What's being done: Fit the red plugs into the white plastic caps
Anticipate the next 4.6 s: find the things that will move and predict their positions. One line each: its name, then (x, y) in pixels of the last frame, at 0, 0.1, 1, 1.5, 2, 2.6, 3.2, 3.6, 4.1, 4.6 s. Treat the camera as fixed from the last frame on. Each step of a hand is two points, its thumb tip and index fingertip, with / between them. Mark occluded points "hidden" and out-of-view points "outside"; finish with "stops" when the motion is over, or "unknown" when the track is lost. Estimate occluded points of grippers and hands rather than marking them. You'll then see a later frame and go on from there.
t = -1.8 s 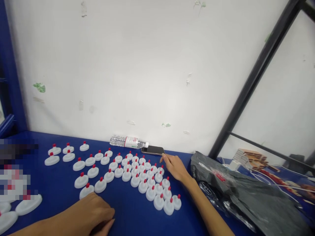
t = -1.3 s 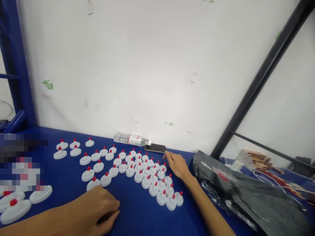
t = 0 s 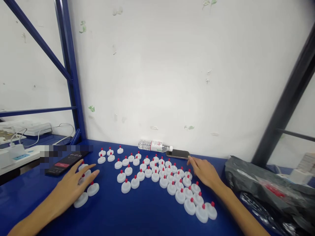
bunch of white caps with red plugs: (93, 183) (93, 184) (123, 167) hidden hidden hidden hidden hidden hidden hidden

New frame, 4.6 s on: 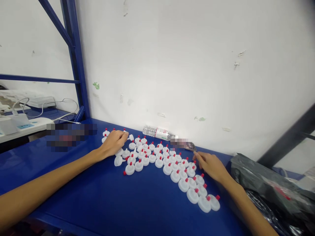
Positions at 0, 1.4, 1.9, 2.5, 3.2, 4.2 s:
left hand: (133, 138)/(130, 136) (131, 143)/(127, 141) (129, 146)/(124, 143) (129, 147)/(124, 145) (132, 143)/(126, 147) (123, 151)/(124, 151)

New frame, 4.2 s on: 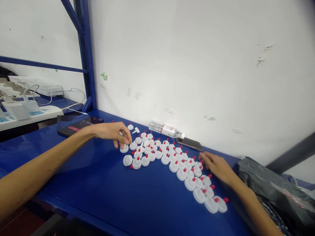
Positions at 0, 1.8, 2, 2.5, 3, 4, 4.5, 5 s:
left hand: (130, 145)/(131, 145) (125, 123)/(123, 119) (127, 127)/(126, 124) (130, 125)/(127, 124) (130, 122)/(127, 123) (125, 117)/(125, 118) (128, 118)/(128, 119) (131, 124)/(130, 122)

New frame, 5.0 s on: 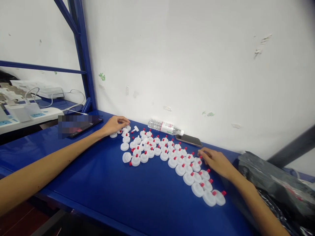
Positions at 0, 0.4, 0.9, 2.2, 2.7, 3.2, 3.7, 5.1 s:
white plastic cap: (136, 161) (136, 161) (136, 161) (136, 158) (137, 141) (140, 127) (132, 128) hidden
left hand: (130, 122)/(129, 121) (130, 123)/(129, 122) (141, 137)/(141, 138) (142, 152)/(130, 152) (143, 144)/(136, 147) (140, 122)/(142, 122) (138, 128)/(140, 127) (130, 137)/(129, 137)

